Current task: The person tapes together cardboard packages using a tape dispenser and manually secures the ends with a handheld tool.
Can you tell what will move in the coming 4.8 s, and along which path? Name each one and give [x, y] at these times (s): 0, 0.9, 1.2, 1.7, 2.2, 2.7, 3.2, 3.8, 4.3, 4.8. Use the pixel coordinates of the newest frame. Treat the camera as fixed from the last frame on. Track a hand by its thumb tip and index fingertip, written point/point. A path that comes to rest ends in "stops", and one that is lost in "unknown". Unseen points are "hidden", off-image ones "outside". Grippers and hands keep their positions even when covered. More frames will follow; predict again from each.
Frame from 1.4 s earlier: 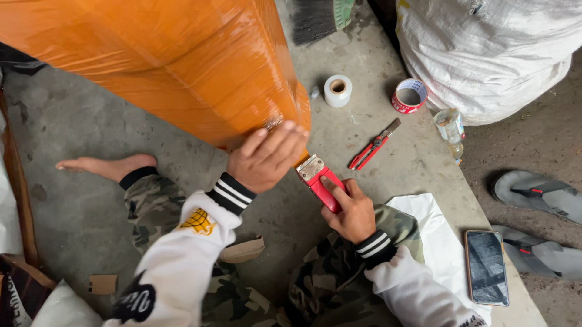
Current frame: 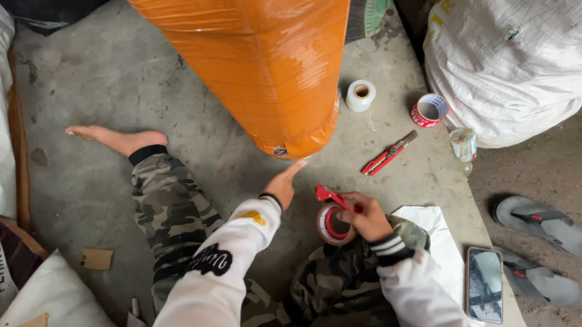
tall package wrapped in orange tape: [264, 64] [276, 60] [276, 60] [274, 50] [267, 51] [277, 69] [282, 62] stops
red tape dispenser: [335, 213] [357, 210] [347, 216] [341, 188] [330, 179] [341, 198] [332, 190] [332, 209] [337, 205] [340, 220]
left hand: [285, 199]/[286, 179] [313, 158]/[319, 167] [332, 179]/[319, 190] [314, 140]/[317, 135] [305, 142]/[320, 127] [293, 159]/[324, 132] [303, 160]/[329, 145] [239, 122]/[244, 119] [264, 136]/[267, 131] [322, 180]/[326, 191]
right hand: [340, 215]/[337, 197] [354, 230]/[367, 204] [348, 239]/[351, 209] [340, 215]/[346, 183] [328, 204]/[332, 175] [337, 223]/[343, 190] [324, 181]/[327, 173] [335, 215]/[335, 195] [337, 216]/[341, 190] [346, 242]/[343, 214]

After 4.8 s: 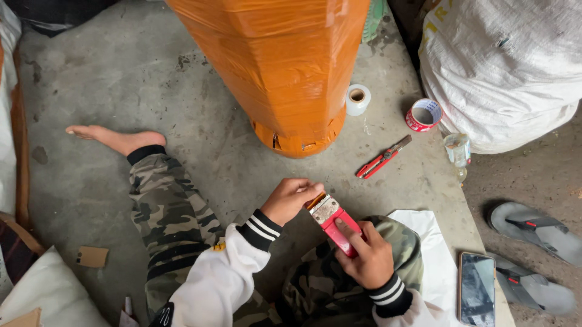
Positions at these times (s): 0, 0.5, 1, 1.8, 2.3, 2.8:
tall package wrapped in orange tape: [280, 68] [280, 57] [265, 55] [286, 68] [291, 61] [294, 65]
red tape dispenser: [335, 224] [336, 202] [327, 185] [326, 176] [320, 208] [341, 190]
left hand: [317, 184]/[322, 195] [311, 144]/[327, 133] [314, 162]/[331, 142] [300, 156]/[329, 145] [293, 181]/[295, 166] [241, 102]/[261, 95]
right hand: [341, 247]/[337, 219] [334, 228]/[341, 198] [322, 208]/[329, 178] [326, 202]/[328, 167] [325, 206]/[323, 192] [348, 198]/[354, 180]

